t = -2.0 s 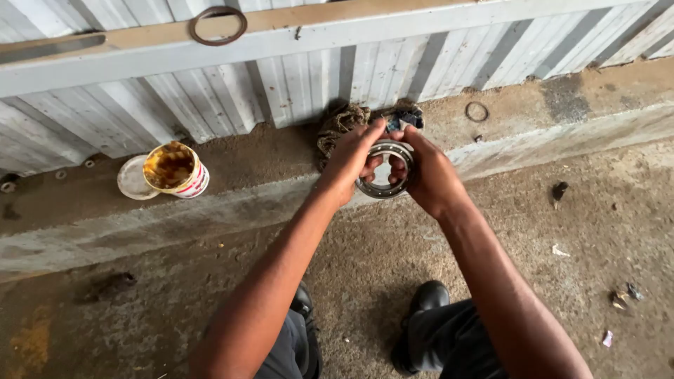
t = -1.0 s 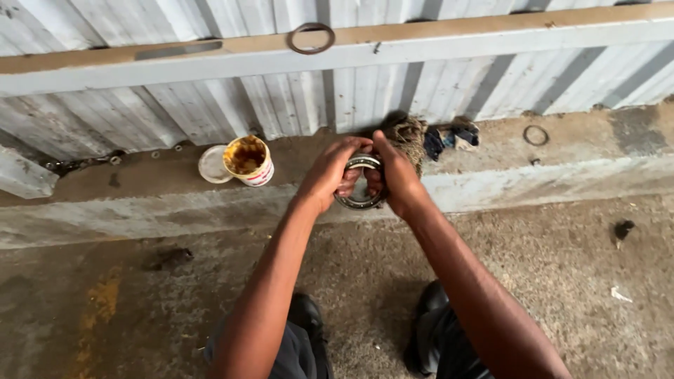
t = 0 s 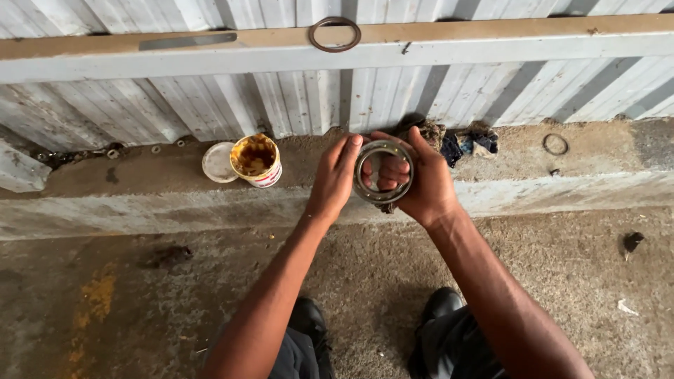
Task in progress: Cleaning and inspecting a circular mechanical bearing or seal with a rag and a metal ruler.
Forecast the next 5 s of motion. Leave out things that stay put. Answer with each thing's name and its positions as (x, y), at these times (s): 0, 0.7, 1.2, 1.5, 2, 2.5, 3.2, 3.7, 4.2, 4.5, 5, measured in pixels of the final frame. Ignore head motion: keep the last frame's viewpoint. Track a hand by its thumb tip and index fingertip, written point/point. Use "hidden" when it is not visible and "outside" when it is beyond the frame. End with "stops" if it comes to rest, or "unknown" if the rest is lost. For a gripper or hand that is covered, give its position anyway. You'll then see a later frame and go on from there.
steel ball bearing: (383, 172) (365, 158) (371, 163) (381, 165) (418, 160) (400, 161) (407, 155) (444, 138) (387, 183) (444, 140) (409, 168)
left hand: (358, 138)/(373, 148) (357, 140)/(378, 138) (364, 149)/(378, 152) (387, 170)/(396, 159) (416, 174)/(412, 133) (390, 150)/(395, 149) (351, 141)/(380, 140) (378, 139)/(417, 139) (340, 128)/(395, 111) (372, 146)/(413, 148) (357, 141)/(395, 135)
right hand: (418, 128)/(379, 137) (397, 143)/(389, 137) (382, 176)/(366, 169) (380, 164)/(370, 157) (404, 150)/(394, 143) (386, 169)/(366, 156) (398, 128)/(383, 121) (433, 129)/(418, 113) (385, 164)/(363, 163) (432, 131)/(421, 116) (407, 152)/(393, 142)

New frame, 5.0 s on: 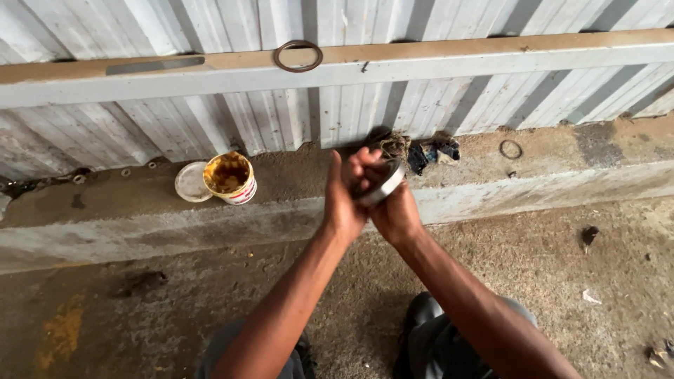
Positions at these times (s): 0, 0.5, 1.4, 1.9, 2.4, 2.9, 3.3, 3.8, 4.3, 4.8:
steel ball bearing: (381, 182) (388, 169) (382, 182) (355, 173) (355, 184) (352, 181) (356, 175) (352, 172) (350, 173) (344, 176)
left hand: (329, 158)/(366, 152) (345, 166)/(379, 165) (357, 155)/(369, 167) (343, 155)/(347, 153) (355, 178)/(369, 173) (352, 169)/(361, 167) (354, 167)/(366, 167) (354, 171)/(366, 165) (354, 169)/(364, 166) (352, 169)/(360, 166)
right hand: (378, 167)/(364, 158) (383, 155)/(365, 158) (388, 169)/(373, 175) (339, 220)/(365, 139) (346, 217)/(362, 151) (350, 193)/(360, 144) (365, 166)/(364, 145) (342, 202)/(357, 140) (342, 204)/(357, 141) (336, 206)/(353, 141)

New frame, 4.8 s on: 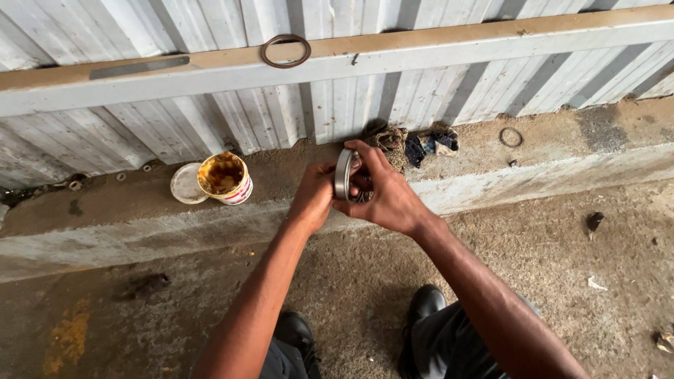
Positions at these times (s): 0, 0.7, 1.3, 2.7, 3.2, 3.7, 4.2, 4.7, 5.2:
steel ball bearing: (344, 175) (358, 195) (349, 320) (349, 181) (356, 190) (357, 194) (360, 196) (357, 192) (352, 181)
brown bearing seal ring: (285, 51) (285, 51) (329, 211) (357, 180) (363, 188) (361, 196) (363, 197) (361, 195) (358, 184)
left hand: (352, 168)/(360, 164) (361, 189)/(370, 191) (334, 298)/(351, 306) (338, 174)/(348, 165) (341, 174)/(352, 171) (346, 174)/(356, 172) (350, 175)/(360, 176) (345, 173)/(358, 173) (330, 164)/(343, 158)
right hand: (337, 207)/(353, 140) (362, 172)/(354, 201) (324, 241)/(321, 228) (380, 183)/(382, 180) (381, 175)/(375, 177) (378, 177)/(372, 173) (379, 179)/(372, 174) (375, 175)/(367, 168) (375, 170)/(367, 168)

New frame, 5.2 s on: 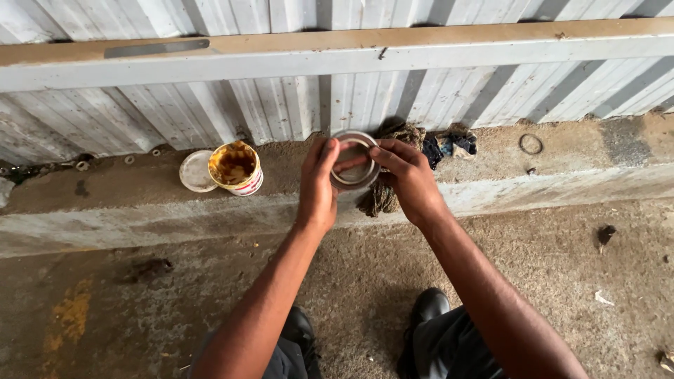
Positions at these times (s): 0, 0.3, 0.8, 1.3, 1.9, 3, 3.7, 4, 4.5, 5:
brown bearing seal ring: (353, 160) (354, 154) (360, 172) (363, 162) (362, 166) stops
left hand: (332, 141)/(345, 137) (331, 139)/(342, 137) (358, 152)/(362, 152) (353, 147)/(354, 142) (355, 153)/(352, 150) (359, 155)/(356, 153) (363, 152)/(359, 148) (365, 157)/(361, 153) (353, 146)/(351, 144) (358, 154)/(357, 150)

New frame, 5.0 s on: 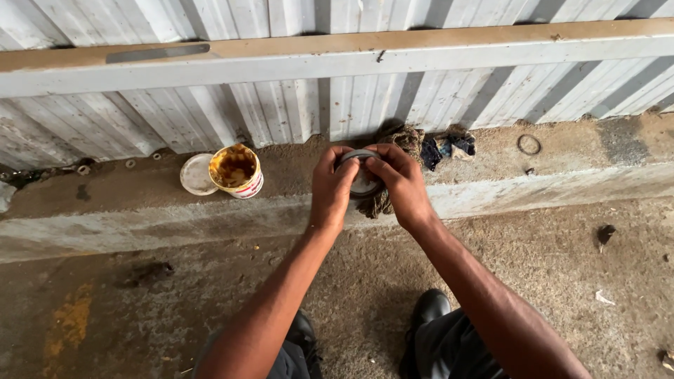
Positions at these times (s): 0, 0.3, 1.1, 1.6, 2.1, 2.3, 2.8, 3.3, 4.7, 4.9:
brown bearing seal ring: (360, 174) (360, 172) (360, 171) (359, 161) (357, 161) (363, 168) (369, 171) hidden hidden hidden
left hand: (355, 161)/(355, 157) (350, 160)/(348, 158) (361, 157)/(358, 156) (340, 146)/(339, 146) (334, 149)/(334, 152) (351, 151)/(352, 151) (354, 144)/(366, 158) (365, 169)/(376, 164) (359, 162)/(369, 166) (365, 171)/(370, 173)
right hand: (371, 160)/(365, 152) (374, 156)/(366, 147) (373, 157)/(365, 150) (381, 151)/(371, 144) (380, 155)/(371, 141) (383, 152)/(373, 146) (378, 151)/(374, 148) (356, 202)/(366, 134) (347, 214)/(358, 142) (362, 181)/(360, 153)

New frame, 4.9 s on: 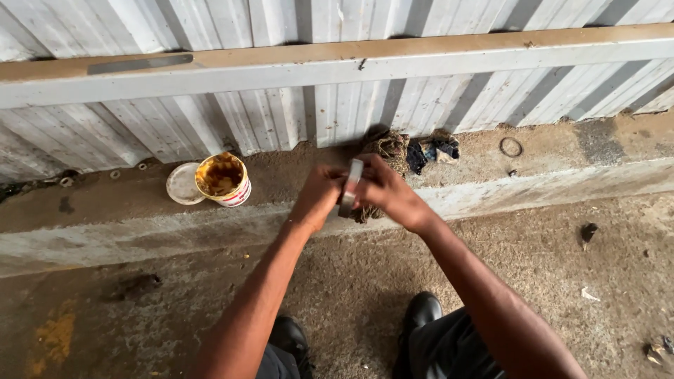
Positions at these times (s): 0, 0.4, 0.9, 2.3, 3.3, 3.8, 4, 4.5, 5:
right hand: (351, 192)/(349, 164) (335, 225)/(350, 148) (338, 215)/(358, 154) (335, 210)/(350, 152) (335, 222)/(346, 161) (356, 176)/(347, 172) (332, 217)/(346, 151) (333, 221)/(347, 156) (327, 221)/(343, 157)

